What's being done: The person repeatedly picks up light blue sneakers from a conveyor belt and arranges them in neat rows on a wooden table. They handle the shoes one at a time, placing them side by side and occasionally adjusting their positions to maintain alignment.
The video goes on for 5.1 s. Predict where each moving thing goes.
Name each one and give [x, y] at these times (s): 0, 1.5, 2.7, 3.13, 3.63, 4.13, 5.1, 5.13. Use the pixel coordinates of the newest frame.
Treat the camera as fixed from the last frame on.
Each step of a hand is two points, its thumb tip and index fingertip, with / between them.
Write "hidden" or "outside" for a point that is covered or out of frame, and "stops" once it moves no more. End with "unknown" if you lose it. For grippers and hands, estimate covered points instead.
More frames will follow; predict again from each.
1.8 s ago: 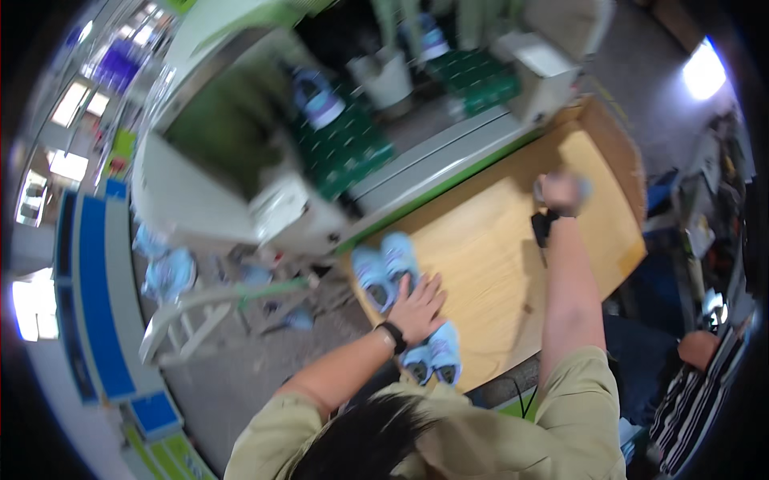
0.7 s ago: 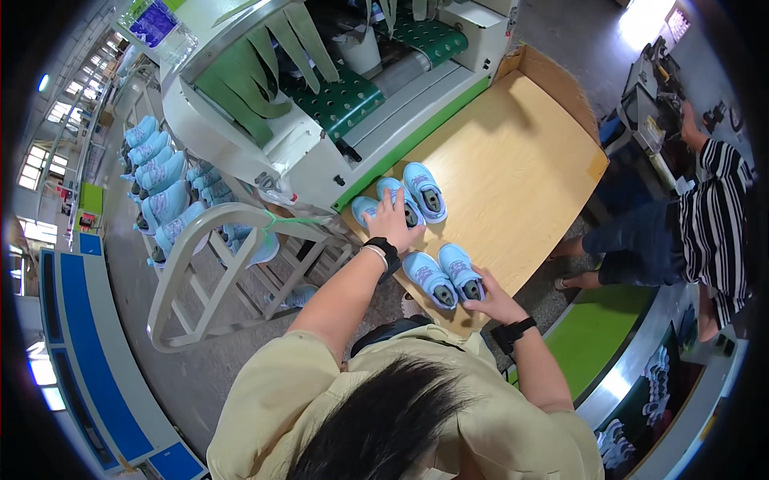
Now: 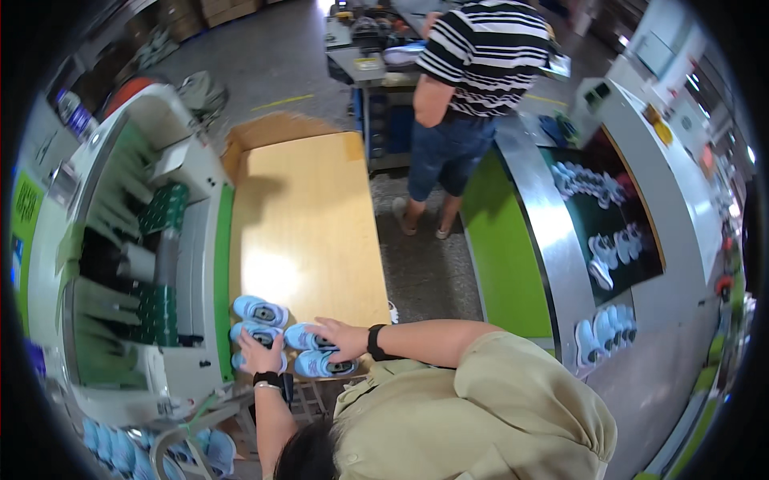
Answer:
light blue sneaker: hidden [258, 301] [124, 307] stops
light blue sneaker: hidden hidden hidden hidden [341, 157] [250, 174] [263, 283] [260, 287]
left hand: [282, 338]/[241, 327] [230, 309]/[247, 300] [280, 331]/[252, 331] [274, 331]/[248, 331] [275, 335]/[247, 334] [279, 341]/[249, 340] [277, 323]/[249, 323] [277, 322]/[249, 322]
right hand: [332, 362]/[305, 327] [279, 284]/[246, 273] [226, 245]/[205, 223] [377, 321]/[354, 290] [356, 313]/[340, 287] [255, 192]/[251, 167] [287, 269]/[266, 245] [285, 277]/[264, 254]

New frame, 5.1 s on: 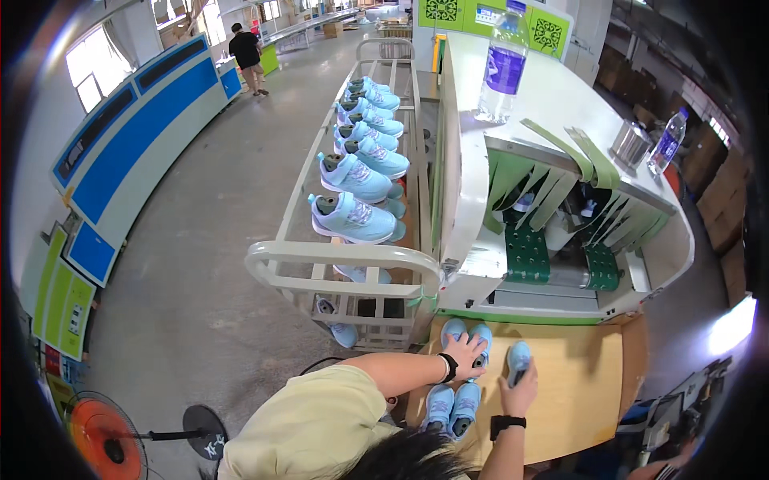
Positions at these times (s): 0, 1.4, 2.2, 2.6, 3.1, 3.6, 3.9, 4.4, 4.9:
light blue sneaker: [519, 362] [499, 358] stops
light blue sneaker: hidden [616, 339] [604, 352] [549, 401] [510, 409] [491, 415] [493, 416] stops
left hand: [484, 372]/[486, 341] [475, 374]/[479, 341] [463, 378]/[469, 343] [466, 375]/[472, 341] [474, 372]/[480, 339] [477, 372]/[482, 339] [478, 385]/[491, 370] [479, 404]/[479, 400] [481, 386]/[478, 380]
right hand: [519, 382]/[545, 364] [468, 436]/[489, 428] [584, 370]/[598, 366] [538, 422]/[554, 412] [490, 425]/[513, 409] [469, 428]/[496, 413] stops

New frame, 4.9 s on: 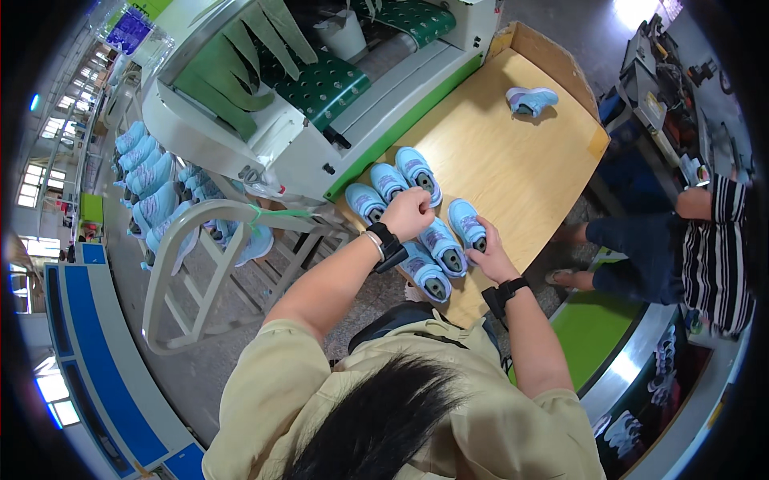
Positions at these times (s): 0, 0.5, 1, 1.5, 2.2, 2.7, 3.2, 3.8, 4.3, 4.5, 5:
light blue sneaker: [469, 226] [469, 224] [473, 219] [471, 220] [472, 221] [469, 223] [462, 225] [466, 222] [469, 226] [475, 103] [396, 4]
light blue sneaker: hidden hidden hidden hidden [484, 156] [484, 156] [484, 156] [465, 159] [335, 64] [314, 61] [316, 54]
left hand: [431, 213]/[421, 211] [435, 222]/[436, 222] [439, 229]/[439, 228] [437, 206]/[433, 214] [436, 222]/[436, 221] [419, 226]/[412, 244] [361, 287]/[361, 273] [439, 197]/[428, 140] [360, 70]/[314, 68] [346, 64]/[294, 69] [387, 217]/[367, 187]
right hand: [469, 252]/[479, 218] [468, 252]/[478, 218] [450, 267]/[461, 234] [447, 267]/[457, 236] [447, 266]/[457, 235] [449, 266]/[459, 235] [462, 256]/[468, 229] [479, 176]/[475, 146] [473, 250]/[479, 215] [479, 134]/[494, 103] [507, 70]/[511, 70]

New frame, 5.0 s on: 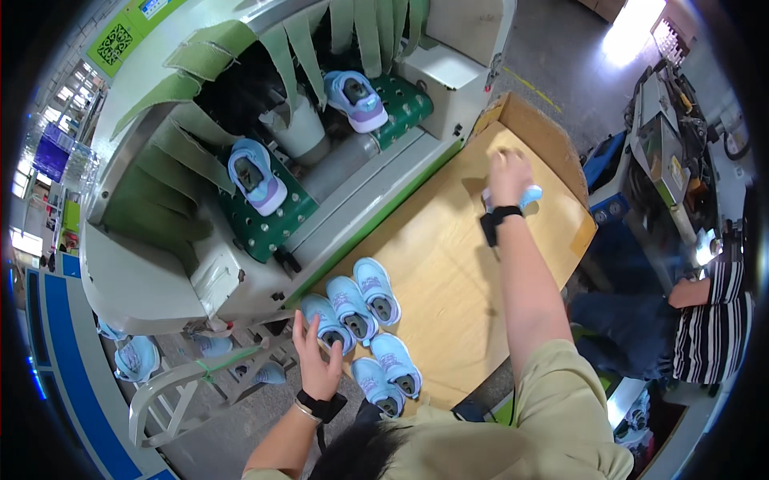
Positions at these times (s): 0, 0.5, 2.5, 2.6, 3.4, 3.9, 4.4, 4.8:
light blue sneaker: [517, 196] [469, 291] [422, 332] [422, 332] [444, 356] [456, 348] [425, 322] [425, 322]
left hand: [339, 344]/[317, 315] [380, 323]/[362, 282] [379, 315]/[364, 275] [378, 314]/[362, 274] [410, 397]/[420, 395] [418, 405]/[422, 396] [400, 328]/[398, 299] [391, 328]/[376, 283]
right hand: [487, 159]/[492, 156] [460, 316]/[485, 292] [446, 335]/[458, 305] [443, 339]/[455, 308] [426, 392]/[465, 365] [438, 389]/[474, 361] [480, 302]/[488, 295] [445, 212]/[440, 196]

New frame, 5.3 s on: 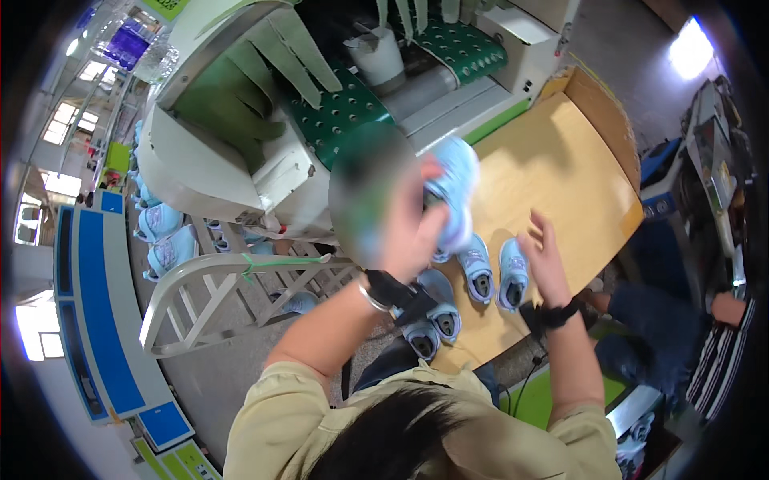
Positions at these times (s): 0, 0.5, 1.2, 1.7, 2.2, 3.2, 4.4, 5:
light blue sneaker: [513, 274] [535, 174] [424, 23] [424, 23] [424, 23] [424, 23] hidden hidden
light blue sneaker: [449, 192] [322, 87] [322, 87] [322, 87] [322, 87] [322, 87] hidden hidden
light blue sneaker: hidden hidden [609, 188] [609, 188] [561, 157] [505, 259] [487, 282] [487, 282]
light blue sneaker: hidden hidden hidden hidden hidden hidden [515, 151] [403, 167]
left hand: [441, 208]/[440, 170] [398, 166]/[364, 127] [429, 259]/[420, 227] [422, 260]/[416, 228] [420, 262]/[415, 232] [431, 248]/[423, 218] [423, 260]/[416, 229] [416, 178]/[381, 135]
right hand: [519, 235]/[533, 216] [546, 200]/[569, 173] [505, 262]/[516, 228] [553, 158]/[564, 135] [557, 173]/[560, 163] [497, 282]/[521, 269] [521, 172]/[540, 152] [500, 274]/[511, 248]

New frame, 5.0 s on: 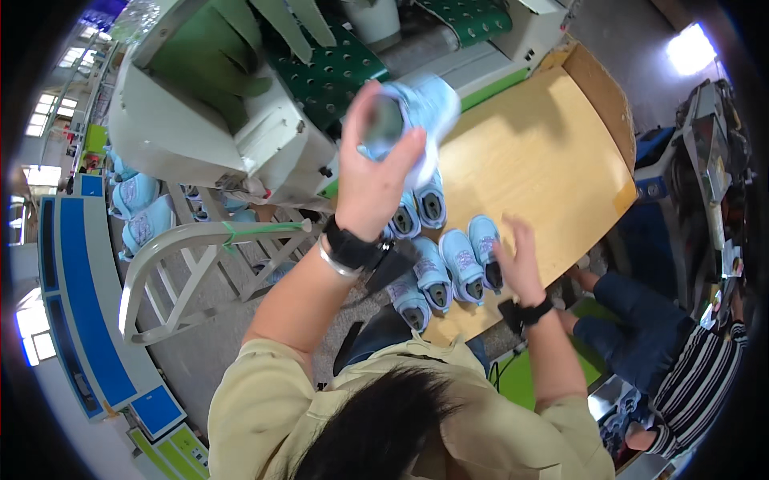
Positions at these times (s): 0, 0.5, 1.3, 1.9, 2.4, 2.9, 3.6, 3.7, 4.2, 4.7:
light blue sneaker: [461, 266] [461, 266] [461, 266] [461, 266] [461, 266] [461, 266] [486, 243] [522, 170] outside outside
light blue sneaker: [487, 250] [511, 125] outside outside outside hidden hidden hidden hidden hidden
light blue sneaker: [408, 122] [309, 43] [309, 43] [309, 43] [309, 43] [309, 43] [309, 43] [309, 43] hidden hidden
light blue sneaker: hidden hidden hidden [654, 230] [654, 230] [588, 149] [305, 54] [303, 51] stops
left hand: [420, 136]/[380, 90] [410, 164]/[383, 120] [423, 225]/[421, 186] [412, 212]/[411, 175] [418, 220]/[414, 181] [431, 223]/[418, 182] [353, 61]/[301, 52] [348, 57]/[295, 50] [427, 229]/[416, 184] [423, 224]/[416, 182]
right hand: [496, 244]/[507, 217] [536, 155]/[545, 119] [494, 293]/[517, 260] [476, 297]/[503, 264] [491, 290]/[513, 267] [575, 152]/[593, 154] [487, 262]/[507, 229] [519, 202]/[546, 169] [470, 47]/[477, 7] [473, 307]/[494, 275]

